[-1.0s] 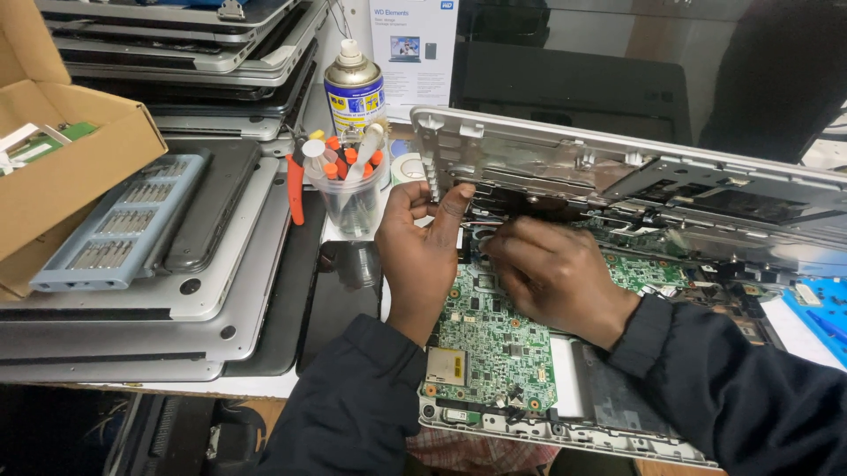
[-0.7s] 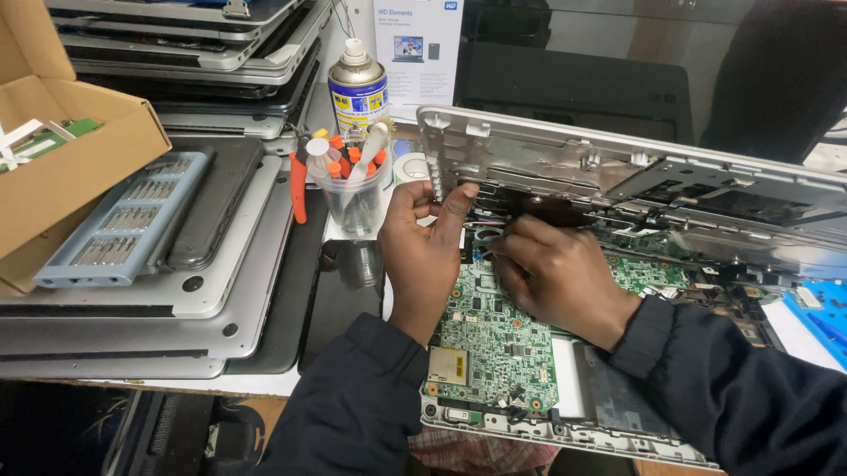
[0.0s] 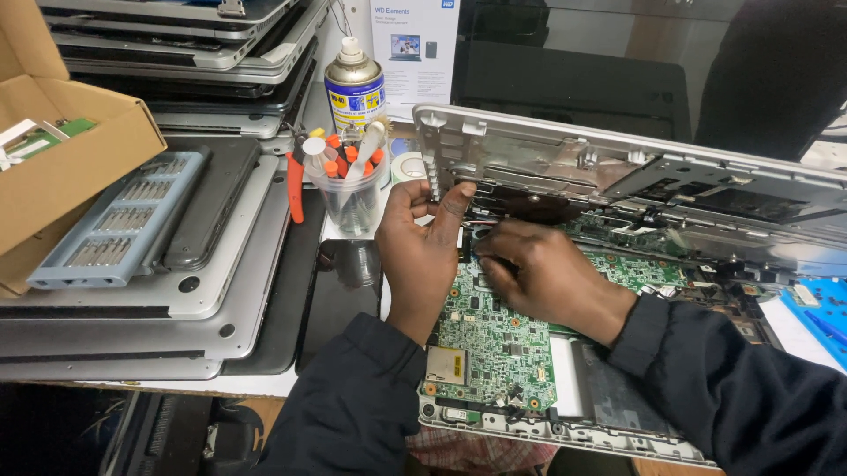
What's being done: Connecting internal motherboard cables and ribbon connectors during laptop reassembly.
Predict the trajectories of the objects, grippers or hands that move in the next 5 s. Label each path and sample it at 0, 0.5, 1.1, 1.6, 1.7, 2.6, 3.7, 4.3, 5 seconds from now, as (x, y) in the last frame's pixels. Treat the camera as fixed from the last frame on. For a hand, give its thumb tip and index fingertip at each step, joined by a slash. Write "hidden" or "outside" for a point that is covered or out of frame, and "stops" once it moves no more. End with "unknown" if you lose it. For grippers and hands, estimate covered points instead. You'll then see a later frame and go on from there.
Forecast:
silver laptop keyboard top cover: (629, 184) (629, 183) (626, 181) (626, 181) (627, 181) (625, 182) (611, 179) stops
right hand: (490, 262)/(479, 258) (485, 257)/(477, 256) (487, 259)/(479, 258) (490, 257)/(483, 256) (489, 256)/(483, 255) (491, 263)/(486, 264) (491, 263)/(482, 262) (490, 259)/(479, 244) (490, 256)/(482, 239)

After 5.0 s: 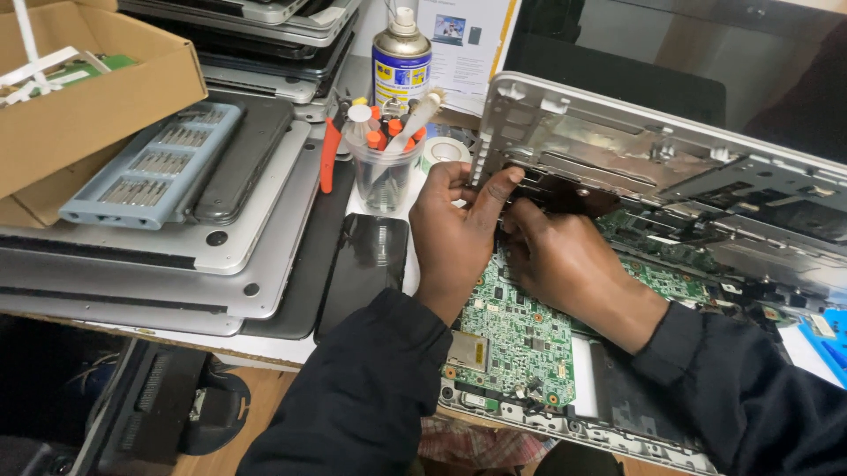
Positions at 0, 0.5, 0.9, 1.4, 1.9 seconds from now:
silver laptop keyboard top cover: (667, 180) (665, 179) (663, 179) (667, 179) (687, 185)

